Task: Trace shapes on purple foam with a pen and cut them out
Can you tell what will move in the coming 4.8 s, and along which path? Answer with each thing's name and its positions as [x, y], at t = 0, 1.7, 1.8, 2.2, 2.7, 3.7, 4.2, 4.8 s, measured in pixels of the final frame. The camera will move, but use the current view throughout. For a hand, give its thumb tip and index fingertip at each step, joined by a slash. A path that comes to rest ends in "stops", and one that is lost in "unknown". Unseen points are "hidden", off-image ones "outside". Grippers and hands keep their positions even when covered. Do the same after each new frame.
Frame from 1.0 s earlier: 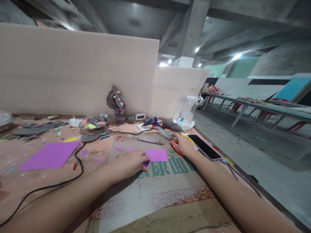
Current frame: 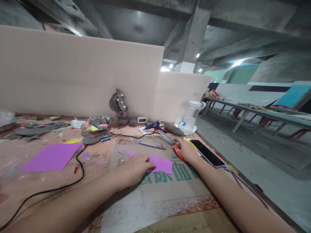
orange-handled scissors: [174, 145] [173, 143] [173, 144] [175, 142] [173, 145] [166, 157] [171, 156] [171, 157]
small purple foam piece: [131, 154] [131, 154] [131, 154] [134, 155] [138, 148] [153, 168] [155, 160] [153, 160]
left hand: [149, 169]/[157, 168] [131, 151]/[137, 150] [132, 152]/[138, 153] [132, 154]/[135, 155] [137, 151]/[136, 154] [151, 164]/[153, 168] [153, 157]/[147, 161] [150, 159]/[148, 164]

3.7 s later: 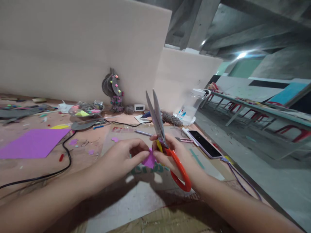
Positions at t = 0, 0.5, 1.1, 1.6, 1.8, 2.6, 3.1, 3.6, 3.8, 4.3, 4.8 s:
orange-handled scissors: [165, 147] [171, 146] [171, 147] [159, 151] [156, 156] stops
small purple foam piece: [150, 159] [153, 150] [151, 150] [130, 117] [130, 121] [134, 125] [134, 124] [133, 123] [133, 124] [132, 125] [130, 125]
left hand: [147, 154]/[150, 158] [150, 146]/[143, 151] [147, 148]/[144, 154] [132, 122]/[132, 131] [135, 125]/[135, 134] [139, 130]/[138, 139] [140, 130]/[138, 139] [140, 130]/[138, 140] [140, 130]/[138, 139] stops
right hand: [154, 152]/[153, 140] [155, 148]/[157, 137] [156, 149]/[156, 137] [152, 156]/[148, 150] [151, 162]/[145, 154] [152, 158]/[146, 155] [153, 155]/[145, 153] [153, 155]/[145, 153] [153, 155]/[144, 151] [152, 156]/[145, 154] [150, 157]/[145, 154]

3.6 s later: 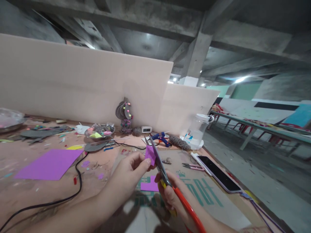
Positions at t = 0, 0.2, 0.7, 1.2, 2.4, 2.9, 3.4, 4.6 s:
small purple foam piece: [150, 155] [150, 155] [149, 155] [148, 156] [146, 154] [145, 154] [145, 153] [139, 147]
left hand: [152, 158]/[149, 167] [152, 157]/[149, 167] [151, 158]/[150, 166] [151, 157]/[152, 165] [147, 153]/[148, 161] [147, 152]/[147, 160] [146, 150]/[145, 157] [141, 144]/[141, 151]
right hand: [165, 185]/[155, 182] [165, 185]/[155, 179] [164, 186]/[156, 183] [163, 188]/[155, 183] [163, 188]/[156, 183] [162, 186]/[155, 182] [162, 186]/[155, 181] [161, 189]/[154, 184]

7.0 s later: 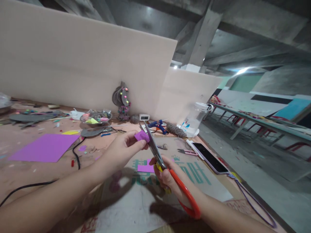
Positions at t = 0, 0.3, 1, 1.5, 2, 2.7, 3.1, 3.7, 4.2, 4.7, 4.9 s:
left hand: [147, 140]/[147, 144] [146, 141]/[146, 145] [146, 138]/[146, 142] [146, 136]/[142, 143] [145, 135]/[141, 143] [143, 135]/[139, 143] [143, 135]/[138, 143] [142, 138]/[140, 146] [143, 136]/[143, 145] stops

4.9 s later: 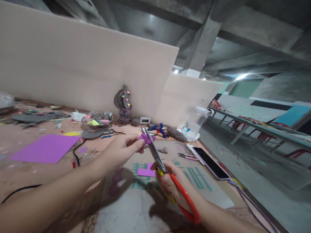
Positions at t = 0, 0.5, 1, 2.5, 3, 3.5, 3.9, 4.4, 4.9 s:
left hand: [146, 140]/[144, 150] [145, 139]/[146, 146] [145, 137]/[146, 146] [151, 147]/[151, 150] [149, 147]/[148, 151] [148, 145]/[144, 150] [147, 141]/[143, 148] stops

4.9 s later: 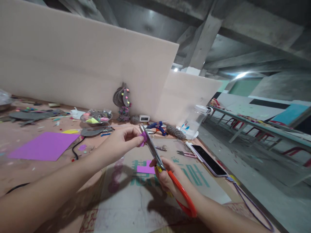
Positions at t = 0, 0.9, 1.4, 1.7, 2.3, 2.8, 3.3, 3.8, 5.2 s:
orange-handled scissors: [163, 168] [163, 167] [163, 167] [162, 167] [162, 168] [162, 167] [162, 167] [165, 154] [165, 156]
small purple foam piece: [144, 138] [144, 134] [144, 134] [143, 134] [141, 135] [140, 134] [139, 136] [128, 145] hidden
purple foam offcut with hole: hidden hidden hidden hidden hidden hidden hidden [131, 169] [140, 163]
left hand: [145, 137]/[141, 144] [145, 136]/[142, 142] [144, 136]/[140, 141] [144, 135]/[140, 140] [142, 134]/[138, 139] [140, 134]/[137, 138] [140, 136]/[137, 139] [130, 142]/[127, 147] [146, 163]/[145, 158]
right hand: [159, 172]/[151, 168] [159, 171]/[152, 167] [159, 171]/[152, 167] [158, 172]/[152, 168] [157, 171]/[152, 170] [154, 173]/[152, 169] [153, 174]/[151, 169] [157, 160]/[157, 155] [160, 158]/[164, 149]

